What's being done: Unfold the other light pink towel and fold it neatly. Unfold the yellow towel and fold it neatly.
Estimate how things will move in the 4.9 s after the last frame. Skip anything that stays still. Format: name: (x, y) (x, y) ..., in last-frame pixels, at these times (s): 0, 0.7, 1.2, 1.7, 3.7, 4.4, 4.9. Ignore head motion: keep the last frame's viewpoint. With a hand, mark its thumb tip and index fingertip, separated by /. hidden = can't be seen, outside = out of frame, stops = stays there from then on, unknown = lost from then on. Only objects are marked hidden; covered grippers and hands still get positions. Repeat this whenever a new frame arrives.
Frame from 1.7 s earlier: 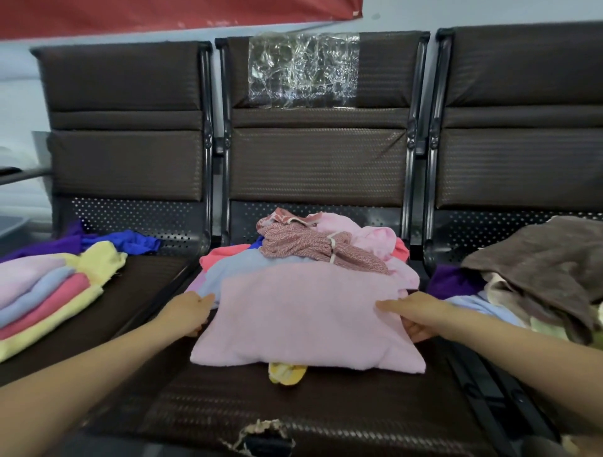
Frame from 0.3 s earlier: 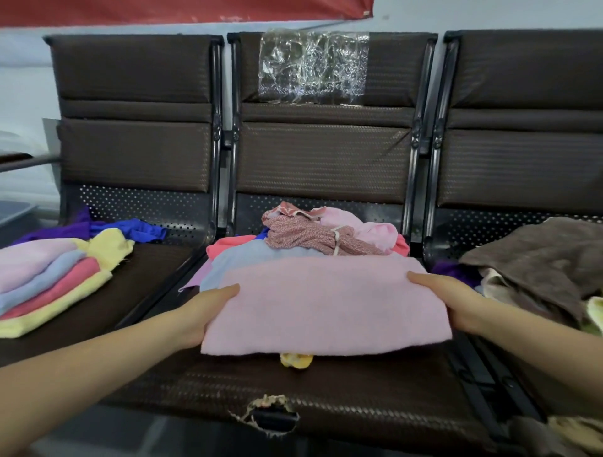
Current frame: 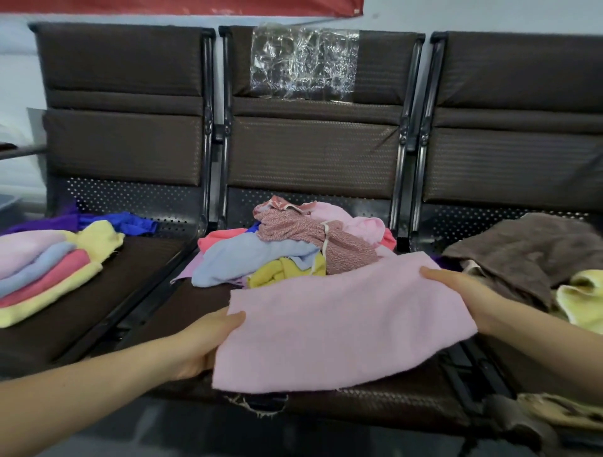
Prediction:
light pink towel: (341, 325) (294, 344) (302, 337) (278, 339) outside outside outside
plain yellow towel: (98, 239) (98, 239) (98, 239) (98, 239) (98, 239) (98, 239) (86, 219)
right hand: (415, 268)/(411, 279) (281, 267)/(276, 275) (324, 289)/(334, 307) (305, 315)/(328, 325) (80, 191)/(76, 196) (108, 233)/(118, 242) (75, 213)/(88, 216)

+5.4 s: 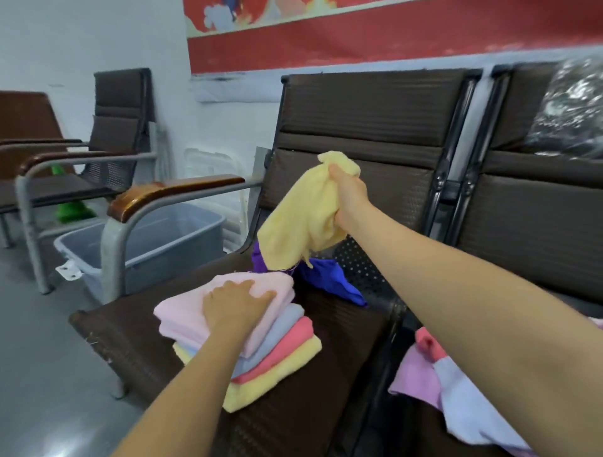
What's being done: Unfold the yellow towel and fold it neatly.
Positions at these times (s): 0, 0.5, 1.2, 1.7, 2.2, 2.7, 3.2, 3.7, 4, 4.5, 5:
plain yellow towel: (303, 212) (395, 198) outside outside outside outside outside outside outside outside outside
left hand: (262, 283)/(258, 298) (263, 234)/(281, 262) outside outside outside outside (600, 440)/(582, 426) (563, 289)/(564, 294) (575, 273)/(528, 258) outside outside
right hand: (329, 168)/(334, 175) (444, 94)/(419, 104) outside outside outside unknown

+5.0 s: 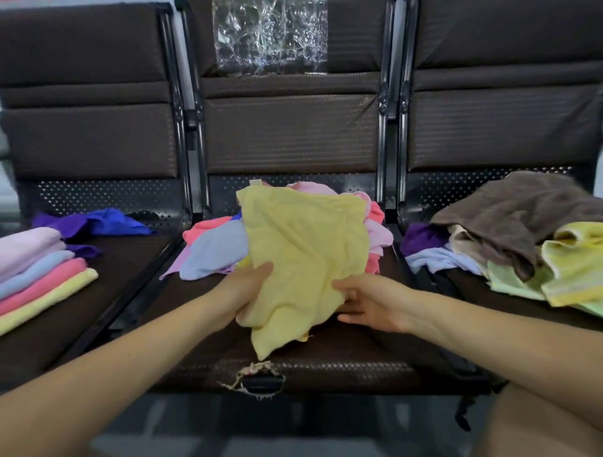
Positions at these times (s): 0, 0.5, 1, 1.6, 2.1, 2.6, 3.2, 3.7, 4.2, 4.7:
plain yellow towel: (301, 262) (311, 264) (307, 259) (305, 256) (302, 254) (304, 256) (302, 260) (302, 259) (299, 258) (306, 296)
left hand: (274, 259)/(273, 269) (233, 220)/(246, 222) (287, 278)/(264, 276) (276, 248)/(286, 259) (305, 320)/(307, 300) (271, 291)/(253, 302) (232, 239)/(226, 250) (252, 242)/(246, 247) (242, 223)/(247, 235) (243, 310)/(237, 328)
right hand: (329, 286)/(323, 281) (382, 198)/(379, 207) (343, 323)/(341, 312) (343, 260)/(332, 268) (341, 313)/(331, 293) (370, 262)/(389, 270) (357, 251)/(356, 250) (354, 252)/(355, 257) (344, 271)/(355, 274) (367, 325)/(384, 330)

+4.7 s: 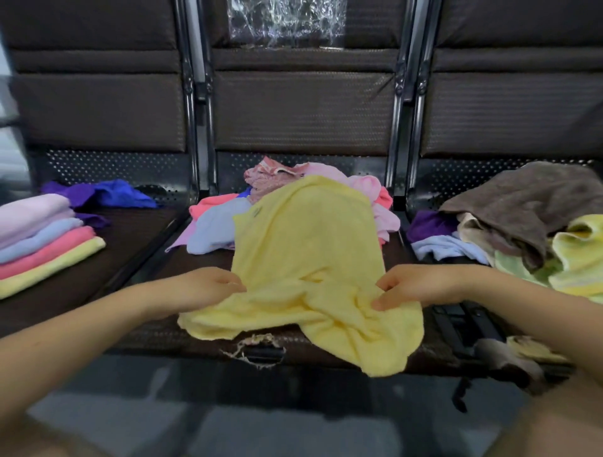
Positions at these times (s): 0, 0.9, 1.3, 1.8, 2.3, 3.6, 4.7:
plain yellow towel: (309, 273) (306, 252) (305, 254) (301, 236) (288, 133) (303, 278) (302, 276)
left hand: (246, 284)/(240, 300) (244, 191)/(242, 207) (247, 214)/(235, 222) (216, 183)/(217, 189) (108, 4)/outside (222, 188)/(230, 195) (306, 365)/(298, 324)
right hand: (369, 305)/(386, 310) (361, 194)/(370, 199) (356, 194)/(358, 200) (374, 151)/(374, 165) outside (379, 197)/(378, 190) (403, 332)/(414, 336)

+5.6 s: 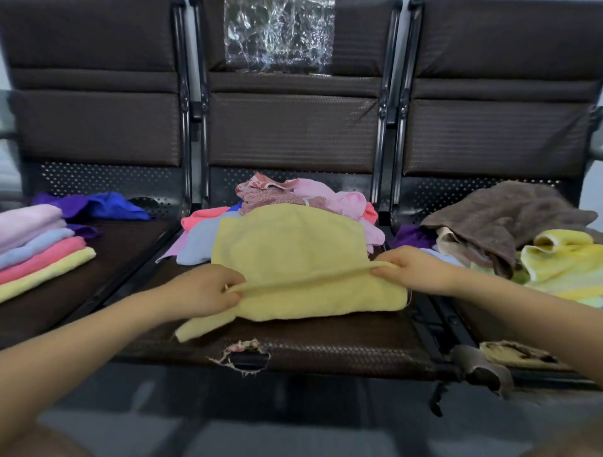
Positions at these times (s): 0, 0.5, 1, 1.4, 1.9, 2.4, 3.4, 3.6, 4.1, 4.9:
plain yellow towel: (297, 266) (291, 266) (292, 279) (293, 259) (294, 264) (295, 261) (312, 274) (321, 302) (284, 302) (265, 300)
left hand: (241, 294)/(225, 297) (206, 277)/(202, 290) (213, 267)/(203, 285) (216, 203)/(219, 214) (232, 227)/(228, 238) (227, 247)/(220, 255) (239, 249)/(241, 254) (235, 287)/(236, 291) (243, 261)/(248, 276) (230, 257)/(232, 259)
right hand: (370, 270)/(381, 279) (381, 273)/(371, 280) (372, 263)/(369, 273) (359, 228)/(370, 239) (348, 236)/(354, 245) (346, 251)/(359, 260) (380, 227)/(380, 235) (392, 262)/(394, 274) (298, 248)/(292, 252) (291, 268)/(302, 271)

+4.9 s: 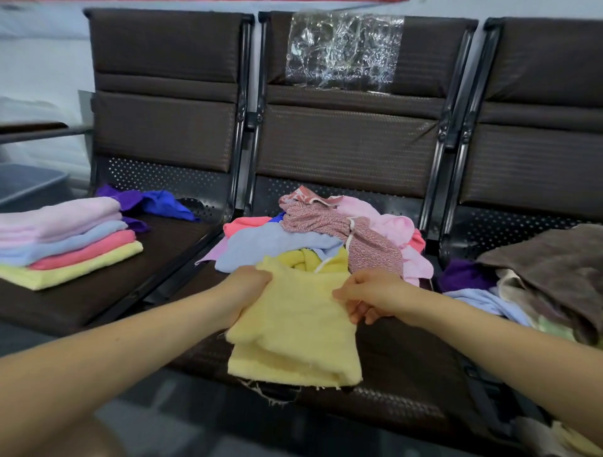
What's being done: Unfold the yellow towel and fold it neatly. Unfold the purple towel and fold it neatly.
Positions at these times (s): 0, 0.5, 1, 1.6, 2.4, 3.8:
plain yellow towel: (300, 322) (294, 332) (297, 334) (235, 266) (24, 168) outside
purple towel: (121, 199) (121, 199) (121, 199) (121, 199) hidden (98, 203)
left hand: (269, 272)/(270, 273) (255, 296)/(252, 306) (285, 304)/(289, 311) (214, 239)/(218, 250) outside (36, 194)/(39, 199)
right hand: (331, 293)/(344, 298) (333, 313)/(354, 328) (310, 304)/(305, 299) (258, 248)/(250, 251) (33, 169)/(51, 174) (110, 227)/(114, 233)

